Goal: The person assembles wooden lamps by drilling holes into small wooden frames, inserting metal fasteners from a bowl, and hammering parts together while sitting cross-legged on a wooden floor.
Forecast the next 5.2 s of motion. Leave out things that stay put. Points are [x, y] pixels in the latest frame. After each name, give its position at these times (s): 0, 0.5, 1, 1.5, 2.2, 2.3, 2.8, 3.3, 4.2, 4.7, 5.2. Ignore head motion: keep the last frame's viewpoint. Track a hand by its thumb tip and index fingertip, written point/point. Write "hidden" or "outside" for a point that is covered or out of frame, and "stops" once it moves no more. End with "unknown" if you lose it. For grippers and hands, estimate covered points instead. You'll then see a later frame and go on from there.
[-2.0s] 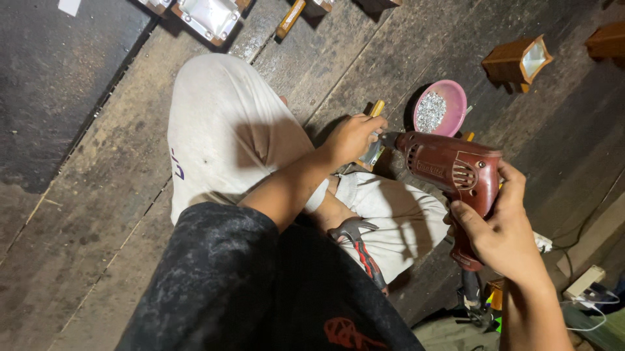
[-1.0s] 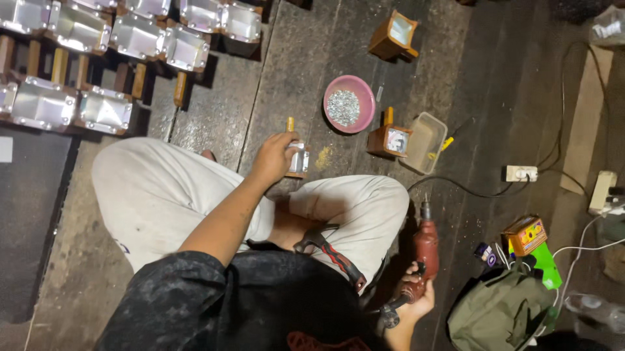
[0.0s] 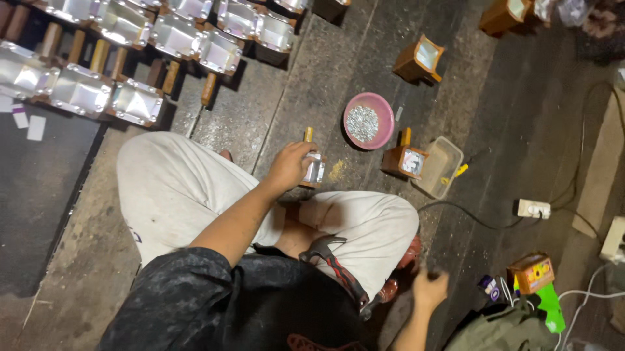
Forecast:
red and black claw hammer: [336, 267] [336, 267] [336, 267] [336, 267] [336, 267] [336, 267] [336, 267] [336, 267] [337, 251] [342, 184] [339, 180]
small metal fastener: hidden hidden hidden [354, 139] [322, 152] [321, 152] [317, 153] [318, 155] hidden hidden hidden
right hand: [424, 265]/[433, 271] [358, 136]/[360, 126] [362, 129]/[363, 127] [357, 143]/[356, 138] [326, 154]/[323, 148] [325, 152]/[322, 147] [320, 156]/[319, 152] [319, 156]/[324, 148] [335, 267]/[340, 263] [334, 194]/[345, 189] [335, 185]/[343, 175]

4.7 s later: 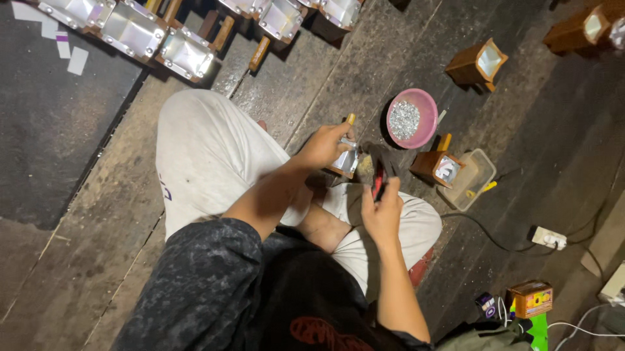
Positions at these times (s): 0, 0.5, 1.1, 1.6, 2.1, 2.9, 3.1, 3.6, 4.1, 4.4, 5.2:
red and black claw hammer: [378, 180] [375, 176] [368, 171] [389, 207] [347, 249] [347, 249] [348, 249] [348, 246] [347, 246] [346, 246] [347, 255]
left hand: [351, 147]/[352, 136] [350, 147]/[352, 137] [351, 148]/[353, 138] [351, 149]/[353, 141] [353, 144]/[357, 138] [335, 146]/[355, 133] [333, 147]/[354, 133] [334, 146]/[354, 136] [351, 150]/[361, 139] [351, 150]/[360, 137] [340, 146]/[357, 132]
right hand: [368, 188]/[380, 186] [370, 180]/[380, 171] [363, 183]/[371, 168] [377, 218]/[394, 203] [342, 264]/[348, 233] [350, 267]/[354, 252] [350, 266]/[354, 251] [348, 265]/[355, 250] [349, 262]/[358, 246] [353, 261]/[359, 245] [410, 281]/[406, 278]

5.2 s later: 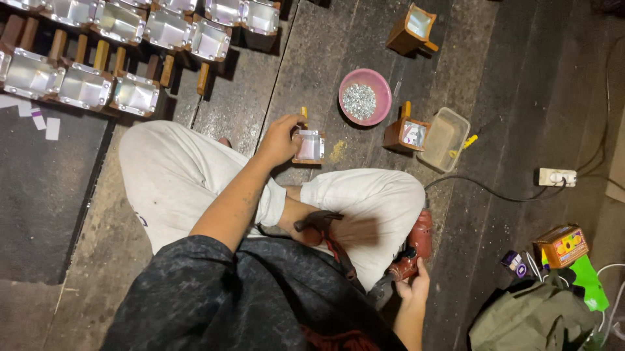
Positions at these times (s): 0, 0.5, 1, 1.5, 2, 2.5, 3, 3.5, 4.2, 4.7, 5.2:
red electric drill: [418, 242] [428, 241] [479, 227] [456, 201] [403, 163] [381, 150] [371, 149] [364, 150] [359, 147] stops
left hand: [297, 138]/[307, 121] [294, 139]/[306, 121] [308, 132]/[311, 121] [299, 133]/[310, 118] [295, 139]/[308, 120] [301, 139]/[304, 123] stops
right hand: [418, 256]/[414, 254] [430, 258]/[427, 247] [473, 259]/[487, 241] [456, 234]/[479, 216] [409, 192]/[438, 166] [392, 180]/[417, 148] [385, 180]/[410, 146] [377, 179]/[399, 143] [373, 178]/[395, 140] [370, 171]/[390, 132] [374, 172]/[392, 134]

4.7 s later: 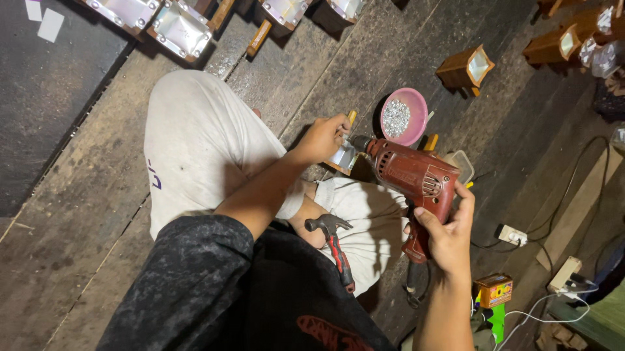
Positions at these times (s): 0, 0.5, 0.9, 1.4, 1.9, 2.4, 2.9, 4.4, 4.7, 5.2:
red electric drill: [417, 180] [417, 180] [417, 178] [417, 177] [415, 177] [413, 171] [411, 171] [428, 265] [422, 257] [419, 252]
right hand: [417, 211]/[450, 181] [418, 211]/[449, 182] [420, 207]/[449, 178] [421, 207]/[451, 177] [424, 208]/[452, 180] [416, 201]/[443, 171] [413, 201]/[442, 168] [422, 282]/[420, 265] [420, 270]/[414, 259] [399, 255]/[393, 269]

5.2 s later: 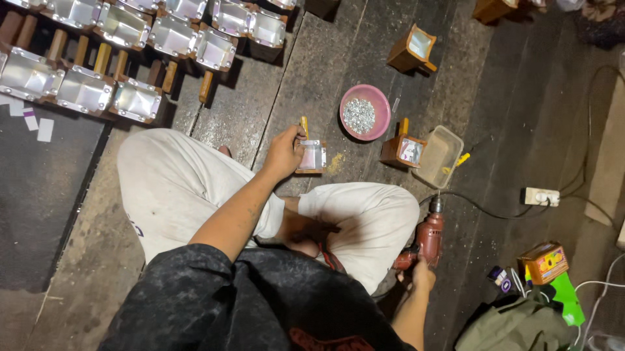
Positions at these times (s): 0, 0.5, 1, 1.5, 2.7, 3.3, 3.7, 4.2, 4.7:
red and black claw hammer: [322, 246] [322, 246] [322, 246] [322, 246] [322, 246] [322, 246] [322, 246] [343, 206] [333, 176]
small metal fastener: hidden hidden hidden [330, 140] [310, 146] [312, 148] hidden hidden hidden
right hand: [409, 246]/[410, 264] [368, 122]/[368, 113] [359, 120]/[359, 116] [332, 141]/[334, 137] [312, 150]/[311, 146] [310, 147]/[319, 136] [317, 194]/[332, 197] [333, 215]/[347, 196] [324, 185]/[334, 185]

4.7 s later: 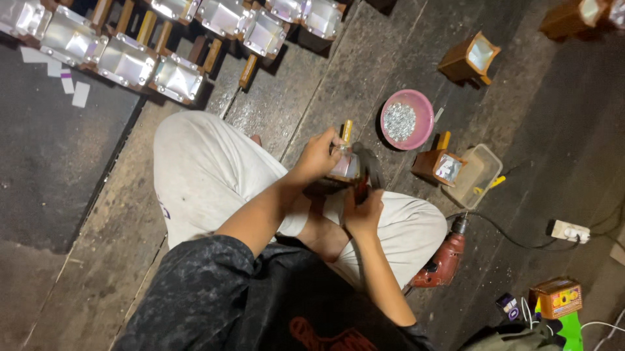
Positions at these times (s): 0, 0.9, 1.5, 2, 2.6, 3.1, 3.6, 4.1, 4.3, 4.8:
red and black claw hammer: [363, 182] [362, 177] [355, 177] [359, 174] [405, 193] [381, 177] [370, 171] stops
wooden lamp frame with metal lining and yellow handle: [342, 164] [342, 164] [339, 166] [341, 167] [348, 165] [341, 166] [331, 164] [331, 170] [333, 166] [334, 164]
left hand: [340, 152]/[337, 143] [340, 150]/[337, 145] [342, 153]/[336, 146] [340, 154]/[335, 148] [346, 156]/[345, 148] [332, 157]/[335, 139] [341, 157]/[347, 149] [346, 159]/[349, 154] [338, 156]/[348, 144] [327, 151]/[334, 145]
right hand: [353, 191]/[363, 192] [352, 185]/[359, 188] [347, 187]/[354, 193] [350, 187]/[356, 180] [386, 201]/[410, 185] [374, 174]/[385, 163] [363, 169]/[372, 157] [432, 166]/[433, 159] [451, 172]/[456, 170] [453, 170]/[453, 171]

